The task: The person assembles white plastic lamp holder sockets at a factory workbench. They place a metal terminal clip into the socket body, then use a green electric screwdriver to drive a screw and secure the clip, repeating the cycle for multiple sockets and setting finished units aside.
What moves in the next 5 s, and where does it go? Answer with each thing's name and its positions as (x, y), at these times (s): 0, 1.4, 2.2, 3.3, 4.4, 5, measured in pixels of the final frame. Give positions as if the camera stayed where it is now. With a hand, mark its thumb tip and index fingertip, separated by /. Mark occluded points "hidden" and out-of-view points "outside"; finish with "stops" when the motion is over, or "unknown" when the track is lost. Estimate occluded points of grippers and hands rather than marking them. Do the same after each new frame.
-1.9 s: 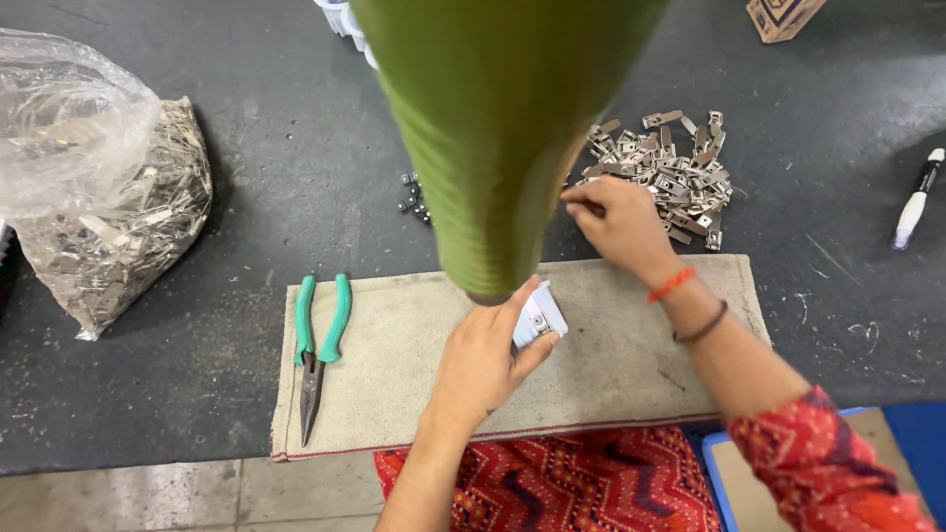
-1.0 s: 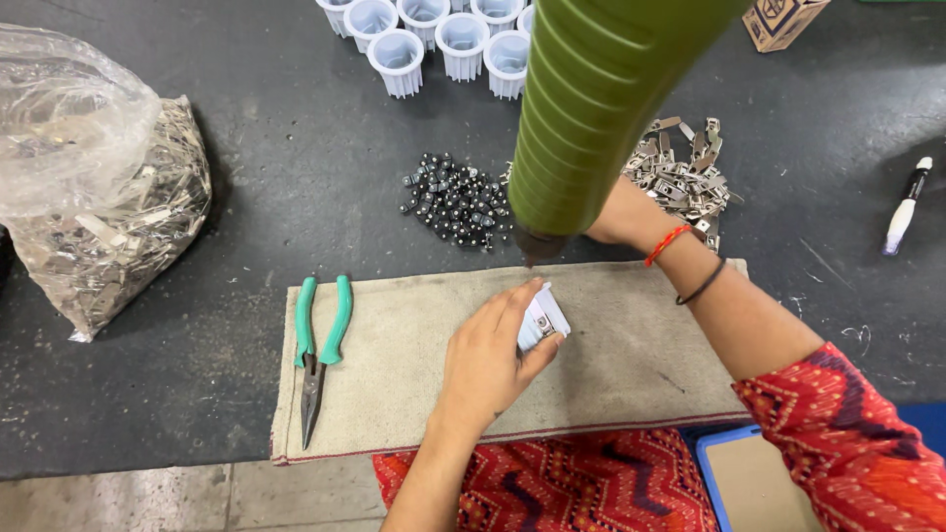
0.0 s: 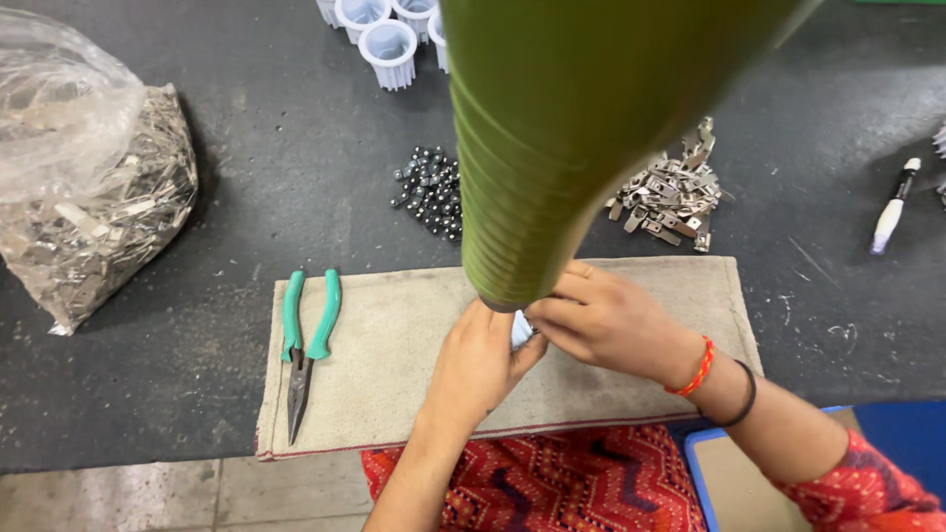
white plastic lamp socket: (522, 330) (531, 308) (527, 321) (542, 292) (545, 291) (542, 304)
left hand: (542, 340)/(523, 294) (550, 330)/(528, 270) (549, 337)/(526, 272) (563, 313)/(536, 258) (562, 312)/(533, 256) (558, 320)/(525, 267)
right hand: (542, 330)/(538, 314) (560, 326)/(548, 309) (549, 316)/(543, 302) (573, 312)/(557, 296) (579, 304)/(554, 294) (614, 223)/(601, 206)

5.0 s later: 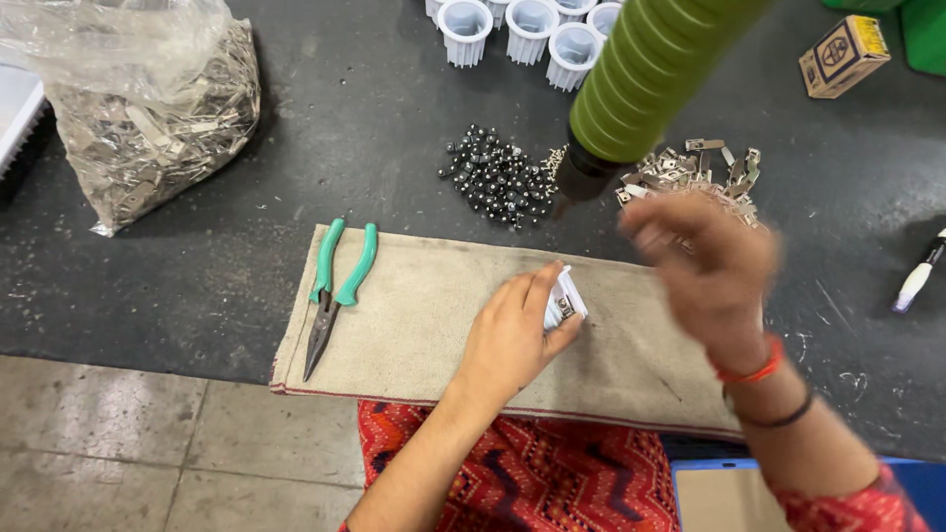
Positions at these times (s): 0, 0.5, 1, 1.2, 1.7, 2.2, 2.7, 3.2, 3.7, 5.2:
white plastic lamp socket: (563, 300) (559, 302) (562, 300) (562, 301) (562, 302) (567, 302) (567, 303) (563, 298) (550, 347) (560, 340)
green electric screwdriver: (650, 81) (736, 101) (793, 261) (792, 265) (780, 264) (771, 289) (763, 290) (792, 130) outside outside
left hand: (575, 318)/(554, 261) (577, 317)/(553, 264) (581, 317)/(558, 263) (581, 318)/(559, 265) (580, 318)/(558, 263) (585, 325)/(560, 267) (588, 333)/(565, 275) (575, 335)/(551, 251) (585, 362)/(529, 279) (562, 390)/(539, 320)
right hand: (655, 231)/(647, 210) (653, 123)/(659, 90) (727, 260)/(741, 238) (726, 265)/(742, 235) (693, 265)/(718, 238) (672, 283)/(703, 258) (663, 298)/(690, 267) (682, 211)/(687, 167) (709, 281)/(726, 256) (568, 361)/(552, 313)

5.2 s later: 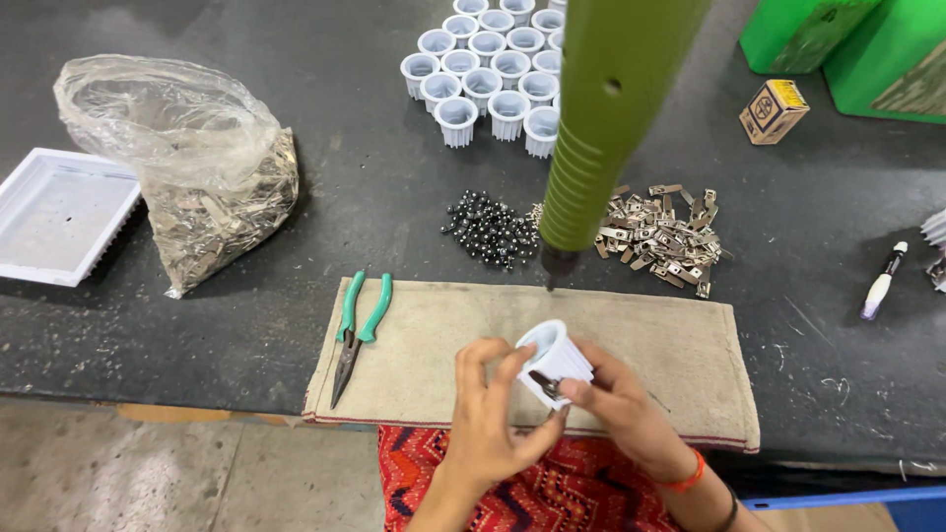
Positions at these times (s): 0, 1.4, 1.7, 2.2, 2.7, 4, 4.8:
white plastic lamp socket: (553, 364) (547, 346) (536, 353) (536, 354) (536, 354) (527, 349) (529, 350)
metal terminal clip: hidden (619, 240) (584, 327) (584, 335) (582, 331) (526, 344) (538, 355)
left hand: (559, 409)/(527, 340) (561, 371)/(539, 310) (557, 376)/(532, 317) (561, 380)/(532, 312) (560, 379)/(532, 314) (547, 369)/(527, 315) (548, 370)/(540, 313)
right hand: (563, 383)/(548, 344) (623, 248)/(624, 237) (590, 334)/(588, 325) (596, 353)/(602, 340) (589, 354)/(596, 334) (538, 361)/(539, 350) (549, 357)/(548, 345)

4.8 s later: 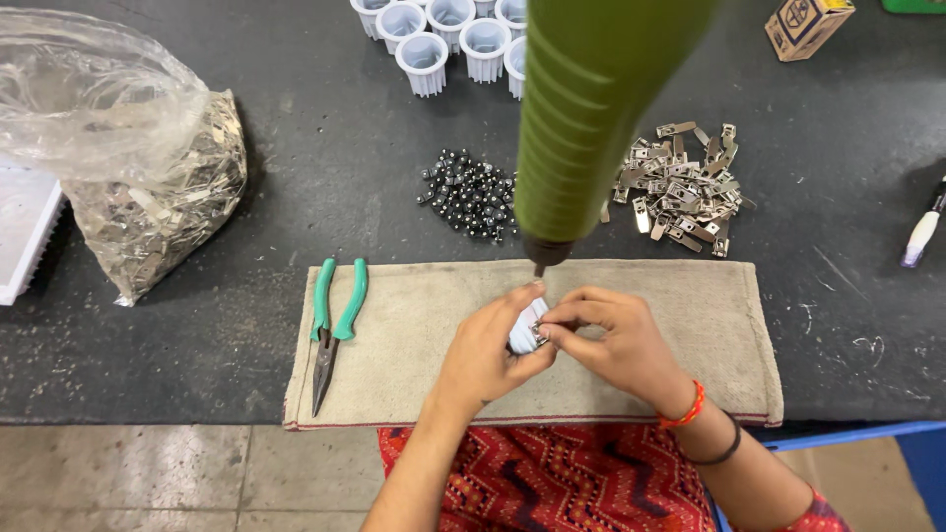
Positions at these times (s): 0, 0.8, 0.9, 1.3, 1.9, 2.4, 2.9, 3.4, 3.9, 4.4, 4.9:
right hand: (550, 333)/(549, 320) (589, 214)/(583, 205) (575, 207)/(575, 197) (569, 213)/(565, 192) (565, 346)/(558, 335) (558, 338)/(564, 326) (561, 323)/(558, 307) (550, 320)/(554, 308) (551, 326)/(554, 315) (558, 326)/(560, 316) (559, 320)/(561, 311)

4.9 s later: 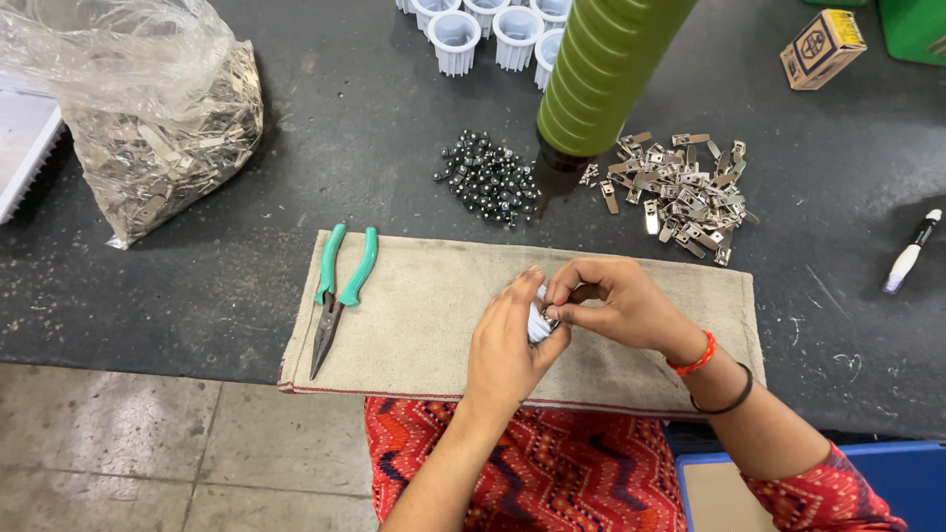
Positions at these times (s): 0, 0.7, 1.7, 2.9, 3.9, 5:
white plastic lamp socket: (541, 316) (548, 314) (545, 315) (547, 308) (544, 312) (567, 341)
green electric screwdriver: (606, 77) (664, 76) (773, 264) (757, 294) (755, 101) (497, 30)
metal terminal clip: (548, 312) (552, 314) (557, 314) (561, 320) (555, 311) (552, 332)
left hand: (560, 324)/(535, 272) (567, 314)/(530, 272) (576, 322)/(535, 271) (582, 325)/(542, 276) (573, 326)/(528, 267) (552, 353)/(532, 282)
right hand: (559, 313)/(562, 304) (572, 141)/(596, 89) (624, 276)/(656, 259) (614, 298)/(648, 275) (592, 254)/(605, 209) (559, 352)/(578, 341)

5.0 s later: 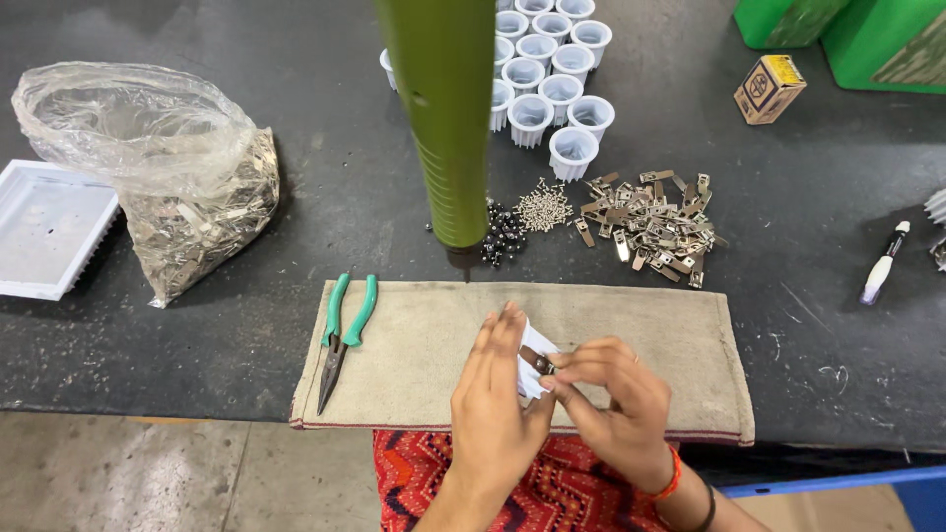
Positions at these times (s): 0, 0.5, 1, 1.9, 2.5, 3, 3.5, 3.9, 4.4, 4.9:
white plastic lamp socket: (534, 362) (541, 361) (519, 385) outside outside outside outside hidden hidden hidden
metal terminal clip: (538, 361) (522, 383) (541, 381) hidden hidden hidden hidden hidden hidden hidden
white plastic lamp socket: (572, 152) (572, 152) (572, 152) (572, 152) (572, 152) (572, 152) (559, 154) (477, 246) (525, 351) (524, 345)
left hand: (542, 382)/(514, 315) (562, 407)/(517, 326) (533, 441)/(492, 328) (485, 386)/(467, 352) (506, 387)/(495, 362) (509, 253)/(514, 244) (554, 176)/(551, 162) (439, 242)/(462, 250) (486, 362)/(507, 356) (491, 355)/(496, 327)
right hand: (548, 380)/(563, 368) (578, 367)/(552, 342) (568, 417)/(555, 370) (921, 292)/outside outside (785, 328)/(809, 309) (628, 356)/(632, 343) (627, 359)/(632, 347) (508, 377)/(523, 307) (512, 363)/(532, 304)

